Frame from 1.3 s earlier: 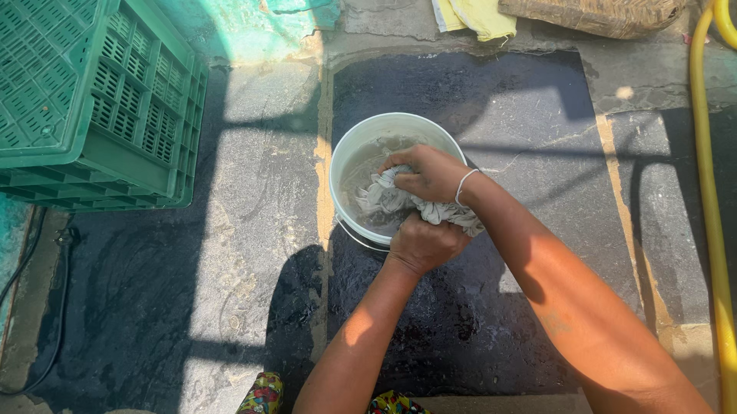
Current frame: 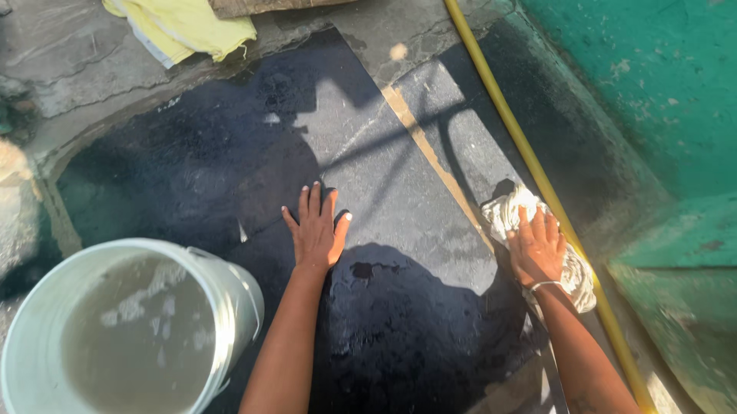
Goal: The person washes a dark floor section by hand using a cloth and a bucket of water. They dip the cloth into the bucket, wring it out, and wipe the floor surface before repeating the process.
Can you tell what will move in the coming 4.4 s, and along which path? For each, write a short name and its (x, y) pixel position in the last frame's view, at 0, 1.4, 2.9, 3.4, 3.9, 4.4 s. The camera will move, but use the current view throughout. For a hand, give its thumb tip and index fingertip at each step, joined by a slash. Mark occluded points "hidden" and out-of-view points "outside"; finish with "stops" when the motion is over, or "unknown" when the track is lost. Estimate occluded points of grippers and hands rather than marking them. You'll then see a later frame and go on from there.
white cloth rag: (537, 244) (556, 39) (534, 106) (628, 139) (560, 206) (625, 330)
left hand: (351, 215)/(334, 191) (347, 194)/(324, 167) (344, 181)/(320, 152) (346, 179)/(320, 149) (364, 191)/(332, 160) (360, 182)/(325, 157)
right hand: (509, 236)/(523, 207) (554, 51)/(564, 35) (487, 98)/(515, 82) (601, 158)/(631, 141) (554, 237)/(553, 214) (621, 342)/(625, 332)

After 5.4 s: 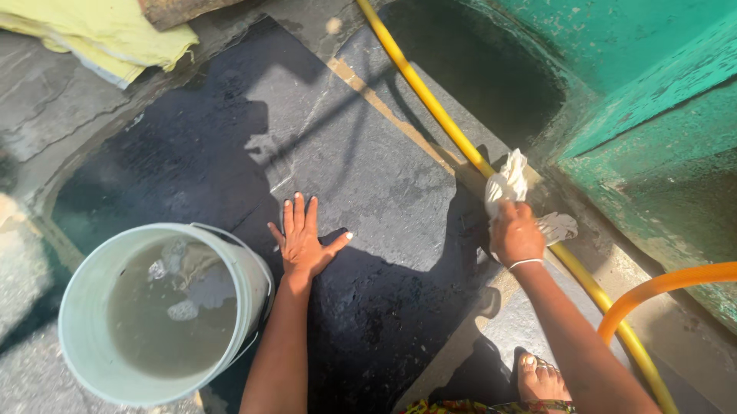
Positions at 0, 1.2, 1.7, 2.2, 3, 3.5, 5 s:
white cloth rag: (515, 195) (254, 404) (293, 399) (303, 388) (294, 383) (273, 379) (288, 380)
white plastic bucket: (164, 313) (275, 359) outside stops
left hand: (350, 238)/(311, 201) outside/(326, 413) outside/(270, 397) outside/(294, 401) (266, 375)/(262, 347) (282, 387)/(252, 359) (293, 388)/(274, 360)
right hand: (495, 224)/(497, 203) (253, 411)/(253, 383) (319, 406)/(295, 379) (307, 392)/(306, 380) (323, 387)/(306, 369) (279, 396)/(259, 355) (290, 385)/(271, 355)

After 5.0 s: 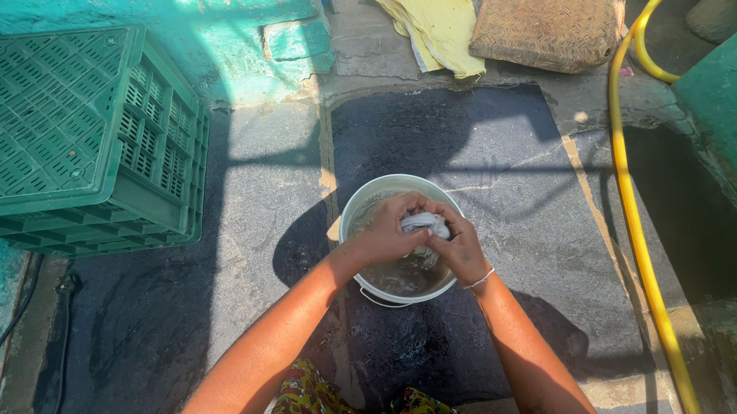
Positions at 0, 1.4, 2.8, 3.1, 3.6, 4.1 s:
white cloth rag: (424, 230) (424, 229) (431, 206) (420, 244) (416, 230) (450, 153)
left hand: (430, 232)/(427, 209) (431, 267)/(438, 225) (443, 196)/(446, 167) (400, 257)/(420, 240) (408, 218)/(429, 195) (434, 142)/(465, 129)
right hand: (420, 236)/(421, 209) (426, 227)/(418, 213) (456, 237)/(459, 212) (454, 238)/(455, 215) (450, 237)/(448, 215) (449, 238)/(448, 215)

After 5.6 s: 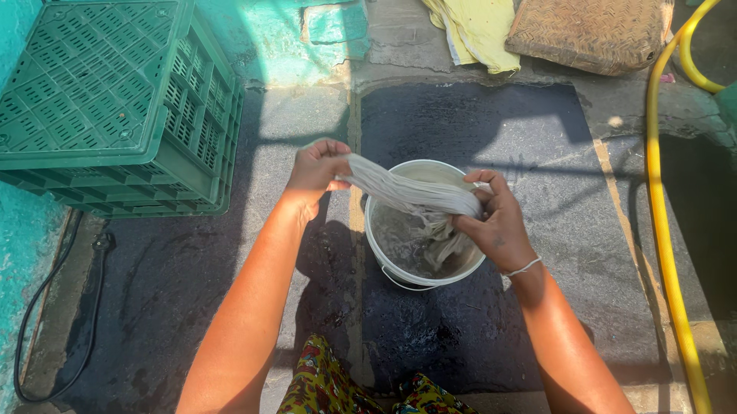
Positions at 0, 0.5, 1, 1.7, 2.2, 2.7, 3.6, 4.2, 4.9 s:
white cloth rag: (424, 202) (452, 205) (444, 240) (453, 225) (440, 234) (438, 224) (457, 233) (444, 230) (450, 217)
left hand: (353, 163)/(354, 154) (448, 215)/(461, 195) (447, 261)/(430, 251) (462, 249)/(471, 239) (458, 252)/(444, 247) (466, 232)/(464, 222) (486, 245)/(467, 206) (479, 241)/(457, 213) (441, 203)/(452, 238)
right hand: (451, 219)/(463, 181) (472, 192)/(485, 152) (451, 204)/(459, 204) (482, 171)/(468, 155) (442, 182)/(447, 184) (454, 178)/(449, 170) (451, 155)/(450, 160) (446, 171)/(449, 175) (413, 258)/(413, 254)

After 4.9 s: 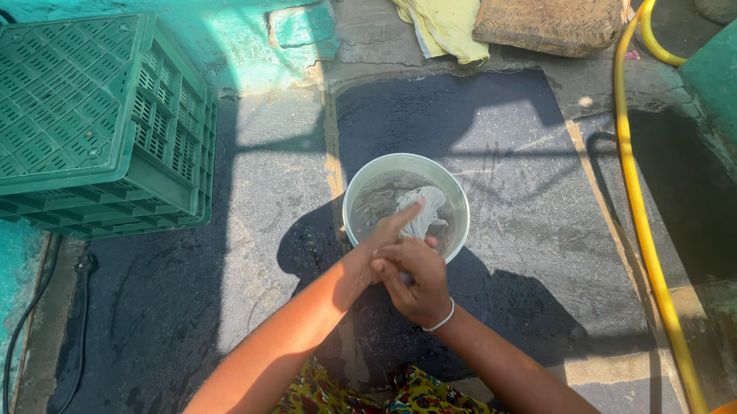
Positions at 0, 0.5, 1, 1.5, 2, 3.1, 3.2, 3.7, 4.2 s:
white cloth rag: (419, 215) (420, 238) (410, 248) (414, 221) (418, 246) (430, 244) (434, 245) (418, 248) (417, 260)
left hand: (410, 201)/(427, 235) (444, 236)/(440, 239) (433, 242)/(424, 245) (444, 219)/(435, 220) (452, 233)/(447, 245) (452, 234)/(457, 257) (451, 233)/(461, 260) (462, 241)/(449, 240) (455, 231)/(448, 231)
right hand: (381, 259)/(382, 255) (462, 185)/(449, 166) (406, 185)/(424, 186) (432, 162)/(425, 163) (426, 154)/(415, 158) (476, 157)/(445, 148) (494, 163)/(445, 145) (424, 136)/(423, 162) (413, 155)/(418, 172)

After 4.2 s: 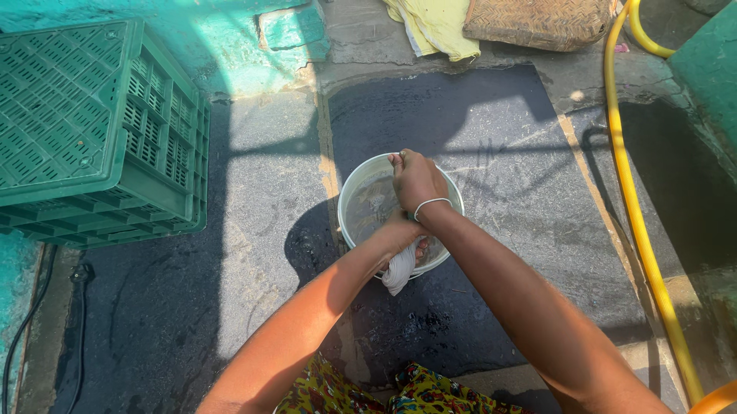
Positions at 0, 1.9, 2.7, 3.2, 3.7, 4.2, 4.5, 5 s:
white cloth rag: (402, 259) (513, 182) (580, 193) (537, 189) (665, 191) (578, 227) (587, 210) (631, 157)
left hand: (438, 228)/(432, 229) (470, 198)/(462, 160) (561, 241)/(539, 199) (526, 176)/(517, 151) (585, 230)/(576, 192) (590, 202)/(592, 210) (587, 189)/(593, 200) (520, 107)/(517, 104)
right hand: (393, 154)/(400, 171) (566, 211)/(558, 211) (603, 201)/(613, 163) (579, 214)/(584, 200) (674, 198)/(655, 186) (608, 212)/(592, 215) (613, 201)/(601, 207) outside

